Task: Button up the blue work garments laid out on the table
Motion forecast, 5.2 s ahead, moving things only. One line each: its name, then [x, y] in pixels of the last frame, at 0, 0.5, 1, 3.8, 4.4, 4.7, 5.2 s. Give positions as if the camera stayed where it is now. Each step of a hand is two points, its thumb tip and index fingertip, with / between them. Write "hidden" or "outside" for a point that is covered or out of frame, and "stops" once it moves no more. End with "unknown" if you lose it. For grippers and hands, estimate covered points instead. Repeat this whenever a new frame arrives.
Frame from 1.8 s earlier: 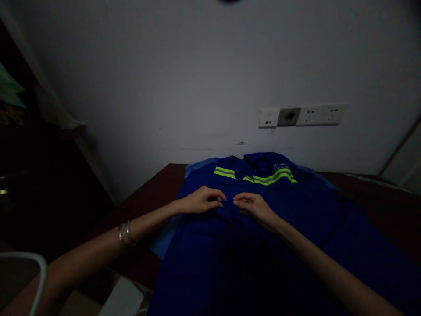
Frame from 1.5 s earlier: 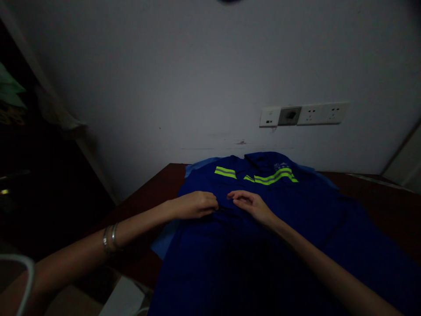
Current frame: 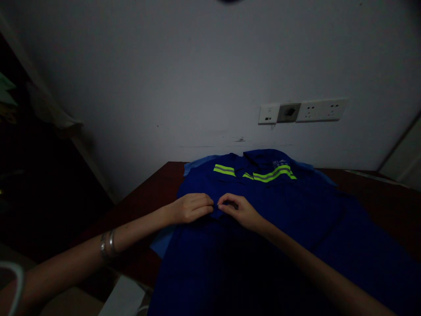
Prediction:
left hand: [208, 213]/[213, 214] [212, 210]/[216, 211] [221, 203]/[222, 202] [217, 207]/[218, 208] [221, 204]/[219, 208] [223, 206]/[221, 211] [223, 210]/[220, 214]
right hand: [218, 207]/[218, 207] [219, 206]/[218, 207] [222, 204]/[217, 203] [221, 203]/[220, 197] [223, 204]/[219, 201] [223, 203]/[221, 202] [225, 202]/[224, 207]

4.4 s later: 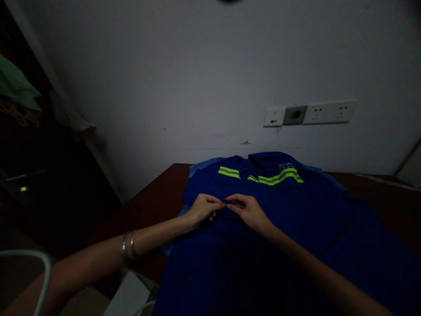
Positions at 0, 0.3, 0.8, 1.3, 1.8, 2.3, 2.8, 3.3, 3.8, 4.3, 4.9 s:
right hand: [228, 206]/[224, 202] [228, 204]/[225, 203] [230, 203]/[229, 208] [230, 203]/[229, 206] [228, 209]/[228, 205] [230, 209]/[228, 211] [231, 208]/[225, 205] [232, 211]/[225, 209] [229, 209]/[226, 211] [231, 202]/[228, 209] [231, 200]/[229, 208]

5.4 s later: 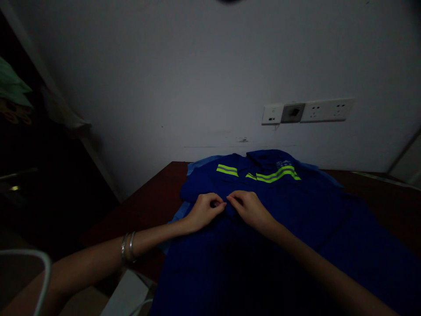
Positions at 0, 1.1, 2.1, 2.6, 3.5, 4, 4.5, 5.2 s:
dark blue work jacket with reflective stripes: [255, 233] [255, 231] [255, 229] [251, 227] [255, 221] [259, 211] [258, 210] [262, 209]
left hand: [225, 204]/[225, 208] [224, 204]/[220, 214] [202, 185]/[200, 191] [118, 171]/[120, 173] [195, 168]/[192, 174] [252, 172]/[249, 179] [263, 187]/[257, 193] [262, 208]/[257, 197]
right hand: [229, 197]/[225, 203] [227, 199]/[227, 207] [234, 195]/[232, 196] [239, 191]/[237, 195] [328, 190]/[319, 189] [384, 211]/[383, 216] [388, 227]/[387, 227] outside

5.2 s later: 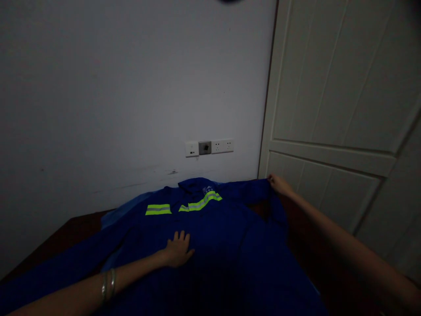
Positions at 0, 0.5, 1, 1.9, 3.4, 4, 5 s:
dark blue work jacket with reflective stripes: [196, 248] [196, 248] [196, 249] [189, 254] [187, 268] [187, 264] [189, 252]
left hand: [194, 250]/[190, 236] [193, 250]/[189, 236] [193, 251]/[190, 237] [172, 246]/[179, 241] [199, 228]/[199, 229] [191, 240]/[204, 231] [190, 235]/[192, 234]
right hand: [268, 181]/[266, 180] [272, 216]/[283, 221] [291, 195]/[289, 195] [214, 250]/[202, 249] [207, 238]/[205, 228] [208, 224]/[208, 222] [206, 231]/[201, 229]

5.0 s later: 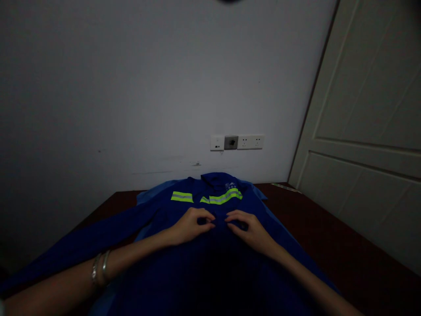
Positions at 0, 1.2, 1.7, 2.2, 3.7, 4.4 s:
left hand: [213, 226]/[215, 225] [210, 220]/[206, 219] [206, 217]/[206, 212] [218, 218]/[217, 210] [220, 224]/[226, 219] [224, 224]/[224, 225]
right hand: [230, 225]/[225, 223] [238, 214]/[233, 210] [238, 221]/[239, 221] [231, 222]/[230, 221] [231, 223]/[226, 220] [231, 226]/[224, 215]

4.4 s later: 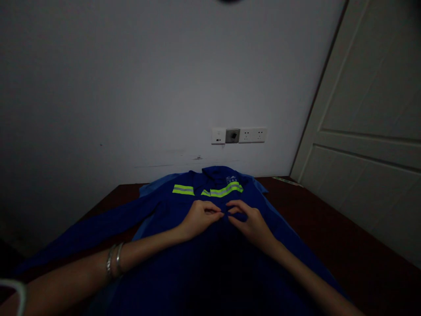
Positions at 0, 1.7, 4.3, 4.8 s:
dark blue work jacket with reflective stripes: [214, 235] [214, 232] [217, 276] [216, 256]
left hand: [223, 215]/[223, 216] [165, 222]/[171, 214] outside unknown
right hand: [230, 217]/[223, 207] [340, 199]/[330, 190] outside/[349, 291] outside/[346, 301]

